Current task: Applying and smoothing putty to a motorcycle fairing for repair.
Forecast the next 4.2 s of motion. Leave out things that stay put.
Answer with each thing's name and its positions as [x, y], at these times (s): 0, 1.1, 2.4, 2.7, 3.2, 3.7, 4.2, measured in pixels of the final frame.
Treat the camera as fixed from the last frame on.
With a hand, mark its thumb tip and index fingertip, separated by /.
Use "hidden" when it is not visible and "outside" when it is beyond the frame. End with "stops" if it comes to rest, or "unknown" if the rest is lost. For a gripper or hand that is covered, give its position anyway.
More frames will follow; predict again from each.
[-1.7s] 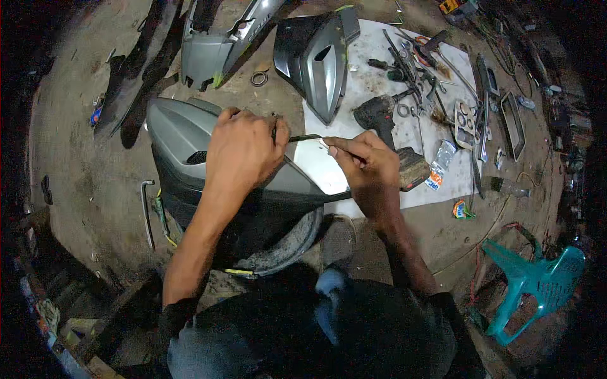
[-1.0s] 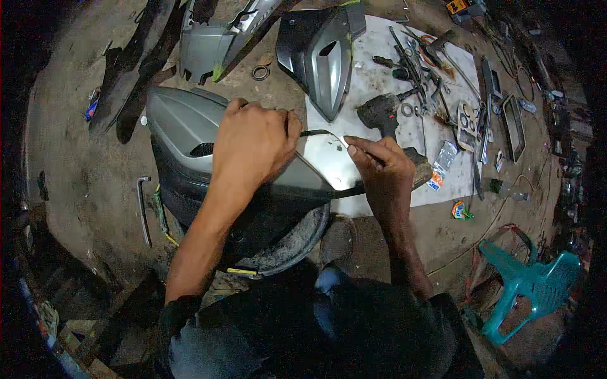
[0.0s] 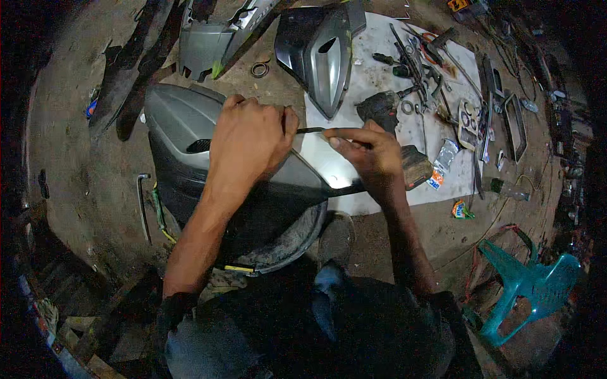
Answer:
small flat putty blade: [329, 135] [329, 129] [335, 147] [335, 149] [346, 148] [334, 146] [339, 150]
right hand: [335, 142]/[333, 133] [336, 134]/[331, 126] [342, 151]/[333, 146] [343, 153]/[334, 149] [348, 153]/[335, 144] [345, 154]/[336, 148] [350, 158]/[341, 153]

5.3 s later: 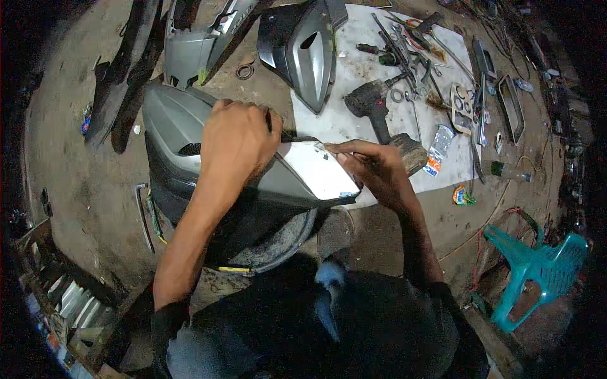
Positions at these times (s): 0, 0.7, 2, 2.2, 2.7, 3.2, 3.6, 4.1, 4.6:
small flat putty blade: [333, 152] [342, 158] [350, 172] [353, 176] [382, 159] [359, 187] [359, 191] [359, 189] [377, 167]
left hand: [275, 115]/[259, 120] [278, 114]/[260, 120] [276, 115]/[260, 119] [275, 114]/[258, 117] [305, 156]/[319, 139] [316, 181]/[328, 165] [312, 181]/[327, 166] [297, 177]/[327, 161] [313, 158]/[321, 144]
right hand: [342, 157]/[333, 151] [349, 163]/[340, 157] [361, 179]/[351, 173] [363, 183]/[354, 178] [381, 167]/[372, 159] [345, 193]/[344, 188] [340, 196]/[340, 192] [341, 194]/[340, 190] [383, 174]/[368, 175]

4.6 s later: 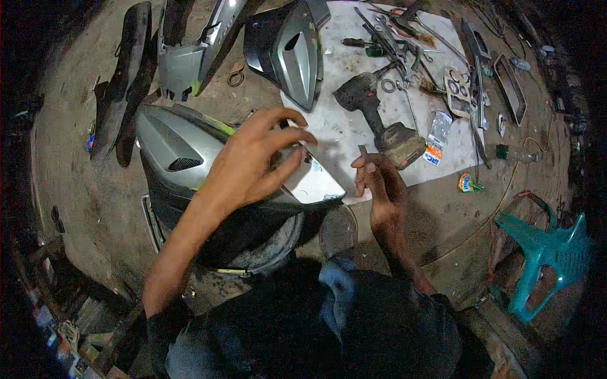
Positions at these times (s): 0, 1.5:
small flat putty blade: [364, 156] [330, 166]
left hand: [294, 153]/[302, 138] [237, 138]/[249, 108]
right hand: [370, 163]/[356, 166] [334, 173]/[329, 156]

